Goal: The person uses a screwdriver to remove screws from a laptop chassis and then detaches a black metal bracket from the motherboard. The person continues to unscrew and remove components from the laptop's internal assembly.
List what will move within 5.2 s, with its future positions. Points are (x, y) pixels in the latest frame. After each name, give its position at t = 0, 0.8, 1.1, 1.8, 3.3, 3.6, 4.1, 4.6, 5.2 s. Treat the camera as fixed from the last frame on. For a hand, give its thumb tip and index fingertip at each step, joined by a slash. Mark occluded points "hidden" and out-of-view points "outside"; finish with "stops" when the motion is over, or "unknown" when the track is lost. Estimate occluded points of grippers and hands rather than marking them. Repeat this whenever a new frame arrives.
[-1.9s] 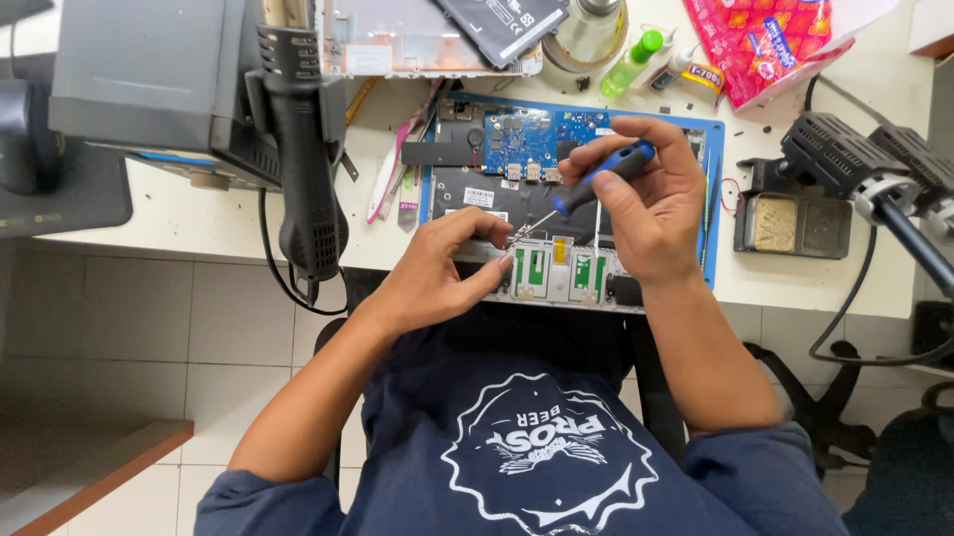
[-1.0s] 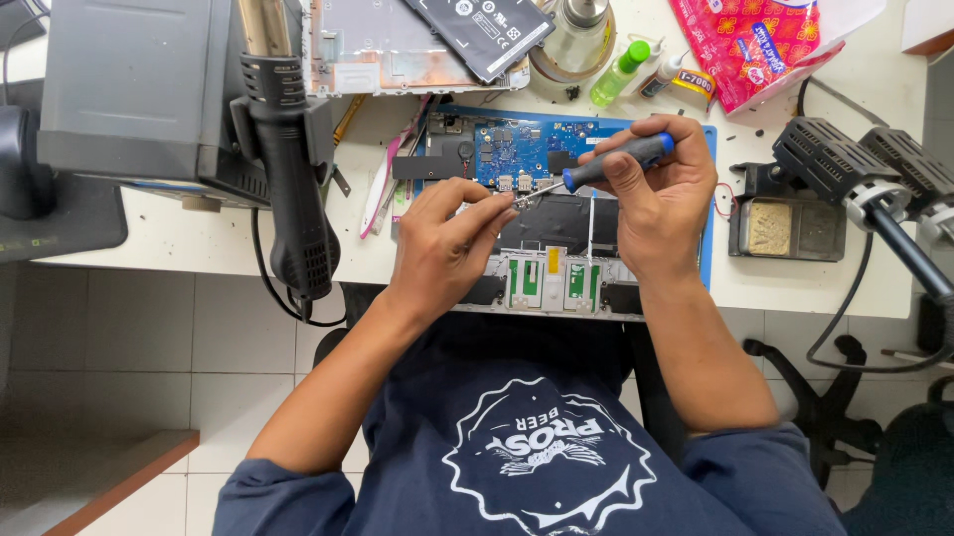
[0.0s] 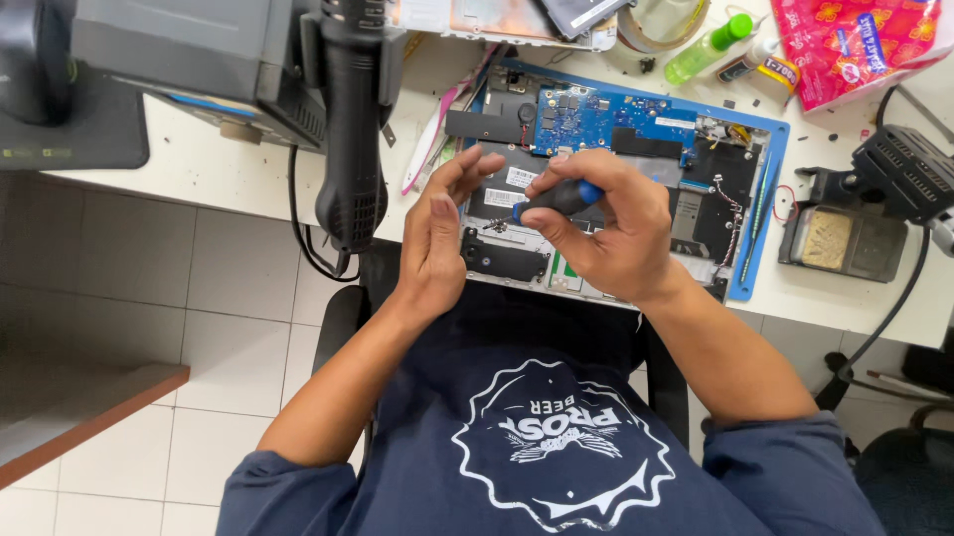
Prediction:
blue and black screwdriver: (553, 201) (530, 206) (479, 254) (477, 232) (495, 221) (495, 222) (481, 214) (469, 203) (537, 147)
left hand: (439, 196)/(481, 151) (422, 211)/(472, 163) (420, 213)/(470, 165) (474, 241)/(483, 202) (471, 228)/(485, 224) (477, 228)/(486, 211) (474, 224)/(481, 219) (475, 220)/(484, 215) (468, 217)/(462, 179)
right hand: (523, 213)/(553, 165) (506, 215)/(527, 174) (449, 250)/(441, 215) (474, 244)/(440, 225) (455, 241)/(444, 215) (454, 247)/(445, 210) (452, 237)/(438, 183) (453, 230)/(443, 174) (515, 171)/(529, 95)

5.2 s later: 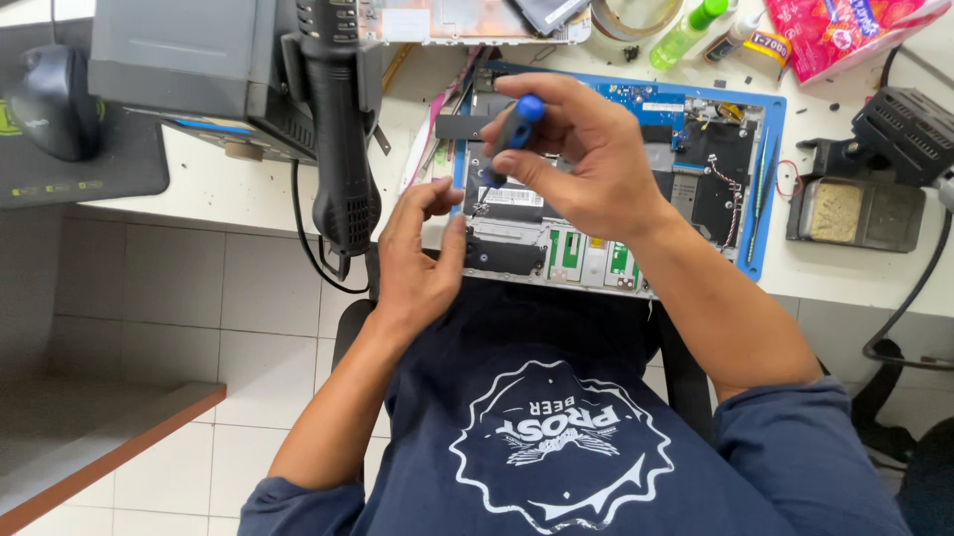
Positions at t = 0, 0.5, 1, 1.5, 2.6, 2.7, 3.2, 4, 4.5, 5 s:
blue and black screwdriver: (510, 141) (594, 100) (715, 114) (803, 161) (775, 152) (777, 147) (778, 146) (780, 153) (781, 171) (781, 171)
left hand: (457, 216)/(449, 179) (506, 188)/(509, 183) (598, 214)/(608, 190) (704, 268)/(732, 225) (652, 246)/(666, 206) (646, 244)/(661, 203) (636, 235)/(646, 197) (726, 251)/(748, 209) (563, 172)/(570, 162) (458, 191)/(469, 148)
right hand: (492, 166)/(496, 93) (587, 104)/(612, 32) (706, 110)/(785, 32) (795, 166)/(831, 120) (768, 150)/(784, 125) (770, 148)/(788, 120) (777, 148)/(798, 121) (774, 168)/(810, 126) (586, 244)/(594, 210) (500, 270)/(510, 241)

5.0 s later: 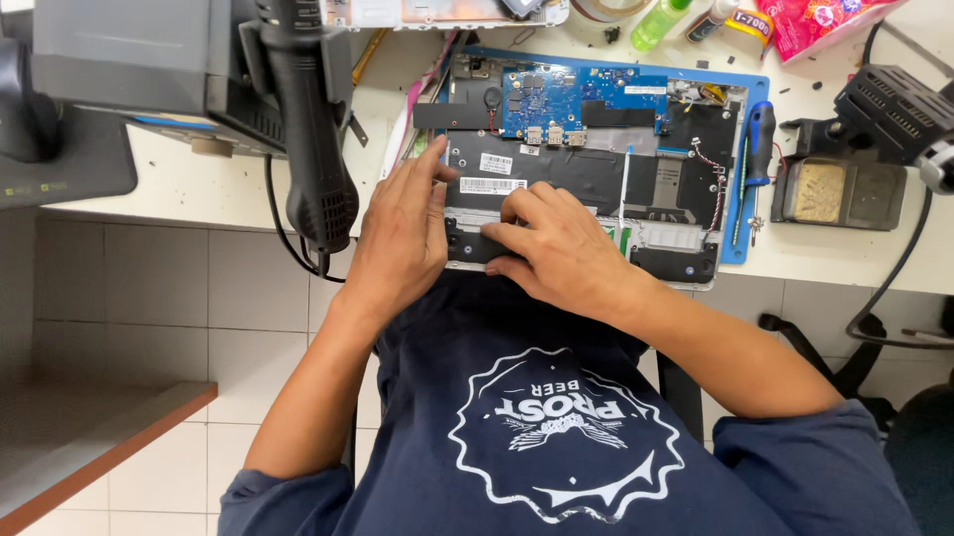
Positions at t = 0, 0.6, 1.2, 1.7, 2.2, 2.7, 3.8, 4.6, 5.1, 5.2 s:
black speaker bracket module: (474, 247) (474, 247) (477, 250) (480, 251) (480, 250) (490, 252) (489, 250) (488, 247) stops
left hand: (438, 186)/(447, 143) (442, 207)/(453, 169) (453, 237)/(453, 215) (461, 248)/(454, 218) (454, 262)/(456, 220) (458, 257)/(467, 224) (449, 255)/(464, 225) (467, 255)/(458, 195) (469, 251)/(462, 194) (466, 254)/(450, 193)
right hand: (484, 266)/(493, 236) (489, 264)/(503, 236) (485, 268)/(498, 236) (485, 270)/(495, 237) (498, 266)/(500, 236) (522, 268)/(522, 237) (488, 264)/(501, 233) (496, 266)/(502, 232) (505, 273)/(508, 223) (493, 271)/(501, 224)

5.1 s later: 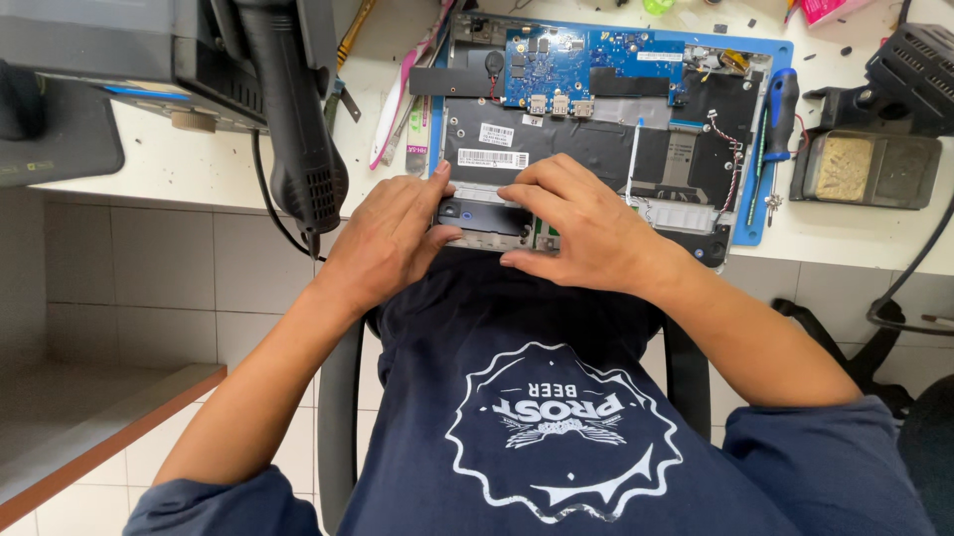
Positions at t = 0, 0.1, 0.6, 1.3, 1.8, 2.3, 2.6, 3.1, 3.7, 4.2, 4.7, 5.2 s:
left hand: (462, 230)/(452, 168) (458, 233)/(439, 167) (456, 227)/(411, 151) (447, 197)/(408, 121) (444, 191)/(433, 147) (449, 185)/(432, 140) (446, 181)/(423, 129) (437, 172)/(404, 114) (437, 166)/(405, 102) stops
right hand: (499, 252)/(501, 200) (487, 250)/(494, 200) (482, 239)/(488, 209) (483, 235)/(481, 193) (473, 255)/(481, 197) (539, 212)/(509, 169) (550, 192)/(519, 184) (546, 194)/(521, 194) (538, 226)/(531, 225) (521, 241)/(521, 235) (524, 235)/(528, 238) (533, 226)/(533, 228)

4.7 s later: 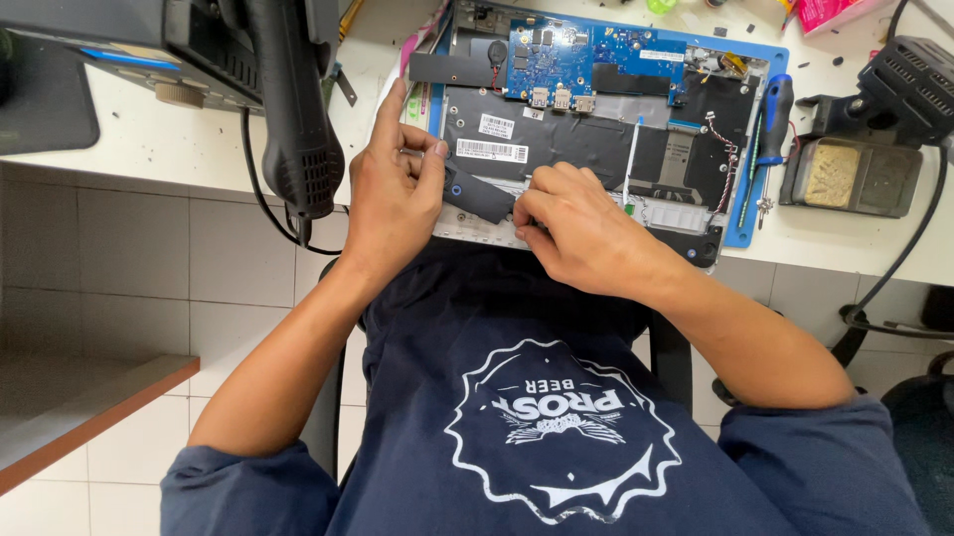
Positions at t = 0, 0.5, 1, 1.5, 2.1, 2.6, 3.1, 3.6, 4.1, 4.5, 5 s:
small piece of black tape: hidden (530, 216) (513, 162) (452, 112) hidden hidden hidden (573, 100) (630, 95) (526, 62) outside
left hand: (435, 149)/(403, 79) (438, 149)/(408, 80) (434, 154)/(401, 86) (446, 163)/(405, 92) (439, 175)/(408, 112) (437, 178)/(411, 115) (440, 176)/(411, 111) (448, 163)/(424, 101) (443, 154)/(420, 96) (451, 157)/(431, 99) (445, 158)/(431, 103)
right hand: (523, 228)/(526, 231) (534, 218)/(533, 220) (518, 166)/(520, 163) (458, 112)/(458, 112) (416, 108)/(430, 118) (421, 103)/(428, 109) (425, 123)/(437, 120) (567, 113)/(578, 110) (624, 103)/(631, 100) (528, 71)/(535, 63) outside

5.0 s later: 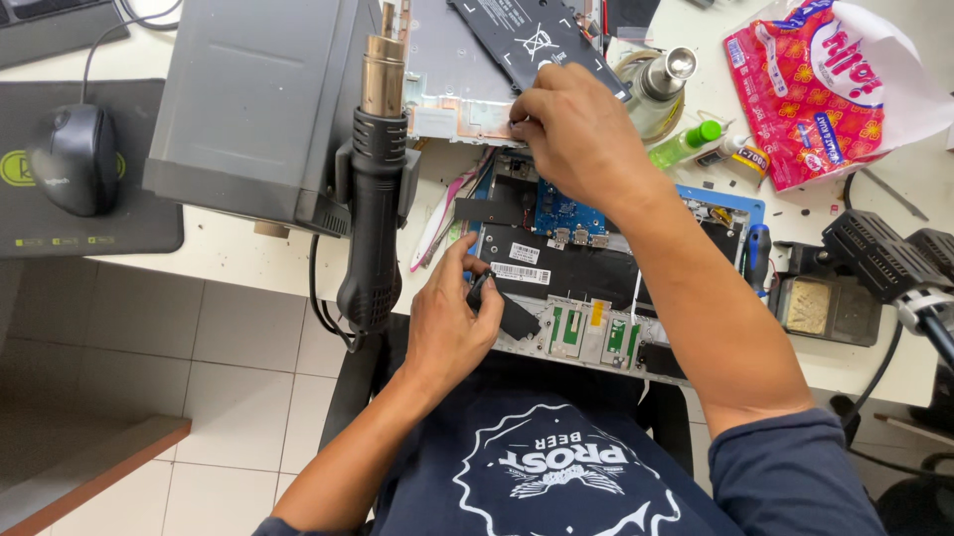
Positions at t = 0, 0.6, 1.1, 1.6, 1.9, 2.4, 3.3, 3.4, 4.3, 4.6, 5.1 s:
black speaker bracket module: (511, 314) (514, 313) (514, 315) (514, 312) (514, 311) (522, 296) (535, 291) (540, 292) (534, 274) (537, 272) (544, 288)
left hand: (488, 285)/(478, 238) (487, 285)/(478, 236) (490, 284)/(479, 234) (489, 277)/(488, 229) (491, 282)/(487, 230) (499, 269)/(495, 213) (499, 260)/(490, 203) (507, 262)/(496, 208) (563, 292)/(559, 256) (568, 300)/(579, 292) (569, 302)/(563, 309)
right hand: (515, 121)/(521, 118) (531, 121)/(520, 121) (535, 121)/(521, 124) (533, 126)/(523, 128) (541, 130)/(539, 124) (577, 278)/(567, 278) (575, 287)/(572, 297) (580, 288)/(578, 296) (594, 273)/(580, 270) (615, 280)/(603, 272) (609, 296)/(610, 297)

